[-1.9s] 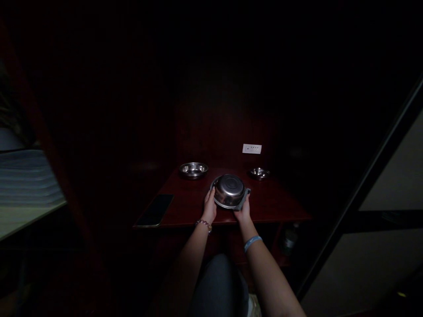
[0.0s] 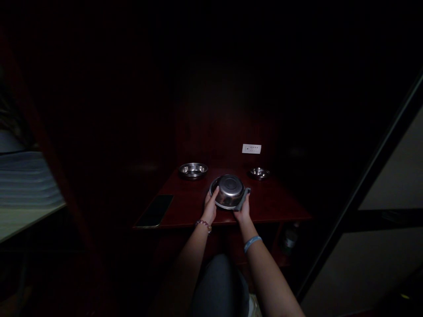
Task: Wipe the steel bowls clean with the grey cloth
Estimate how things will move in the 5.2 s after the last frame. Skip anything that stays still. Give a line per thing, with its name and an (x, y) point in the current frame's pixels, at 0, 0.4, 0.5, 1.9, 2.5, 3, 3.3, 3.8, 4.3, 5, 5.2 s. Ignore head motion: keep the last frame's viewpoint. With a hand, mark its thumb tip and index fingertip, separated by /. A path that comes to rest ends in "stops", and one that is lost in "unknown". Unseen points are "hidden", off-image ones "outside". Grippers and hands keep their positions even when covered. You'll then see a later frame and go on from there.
left hand: (219, 188)/(218, 184) (217, 187)/(218, 184) (217, 187)/(217, 185) (212, 187)/(212, 186) (213, 187)/(213, 186) (214, 192)/(209, 187) (203, 199)/(192, 189) (208, 201)/(199, 191) (212, 192)/(215, 192) (209, 194)/(213, 195) (209, 195)/(213, 196)

